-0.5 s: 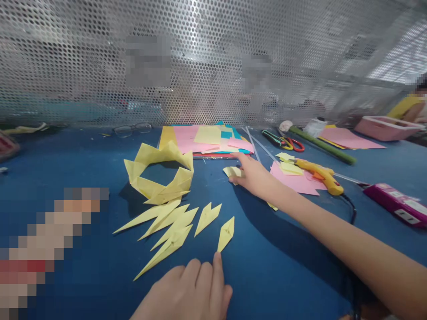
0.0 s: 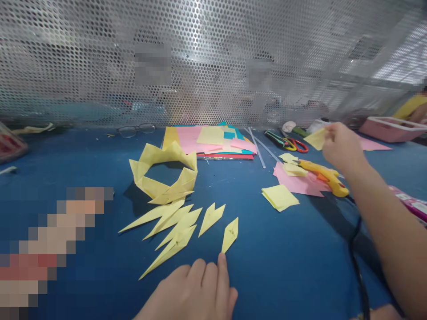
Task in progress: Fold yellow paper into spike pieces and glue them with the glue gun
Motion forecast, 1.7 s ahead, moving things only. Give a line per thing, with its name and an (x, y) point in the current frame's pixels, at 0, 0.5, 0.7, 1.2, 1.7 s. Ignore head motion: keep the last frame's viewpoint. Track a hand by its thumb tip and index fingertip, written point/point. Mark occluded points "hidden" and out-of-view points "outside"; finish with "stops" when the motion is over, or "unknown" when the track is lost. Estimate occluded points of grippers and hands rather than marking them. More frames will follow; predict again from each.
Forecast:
small yellow paper square: (317, 139) (295, 155) (291, 161) stops
left hand: (225, 284)/(224, 256) (226, 288)/(227, 259) (227, 287)/(226, 258) (240, 300)/(231, 254) (226, 285)/(225, 258)
right hand: (308, 137)/(313, 132) (301, 153)/(304, 147) (297, 151)/(300, 145) (242, 237)/(247, 225) (230, 237)/(240, 234)

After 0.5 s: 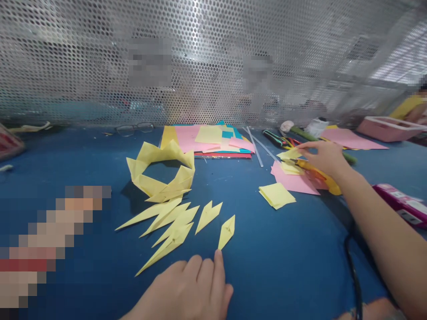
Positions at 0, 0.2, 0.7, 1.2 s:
left hand: (221, 284)/(223, 256) (222, 283)/(222, 255) (235, 295)/(227, 251) (221, 280)/(221, 255)
right hand: (298, 152)/(301, 146) (294, 150)/(297, 144) (238, 234)/(243, 222) (226, 234)/(236, 231)

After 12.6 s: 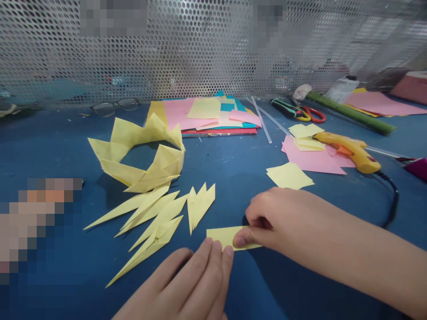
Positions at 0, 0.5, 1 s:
right hand: (233, 235)/(273, 242) (233, 235)/(270, 240) (241, 240)/(265, 234)

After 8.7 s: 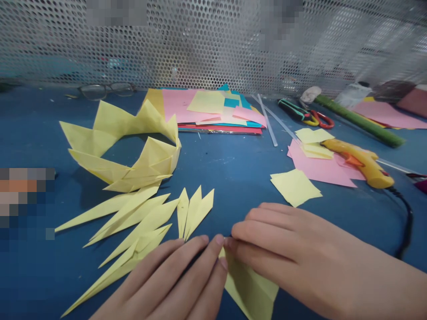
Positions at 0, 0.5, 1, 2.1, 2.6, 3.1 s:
yellow folding paper sheet: (250, 283) (249, 276) (250, 269) (238, 270) (236, 248) (233, 244)
right hand: (250, 251)/(234, 260) (252, 242)/(251, 256) (239, 303)/(261, 266) (244, 273)/(248, 270) (256, 259)/(235, 271) (242, 270)/(243, 281)

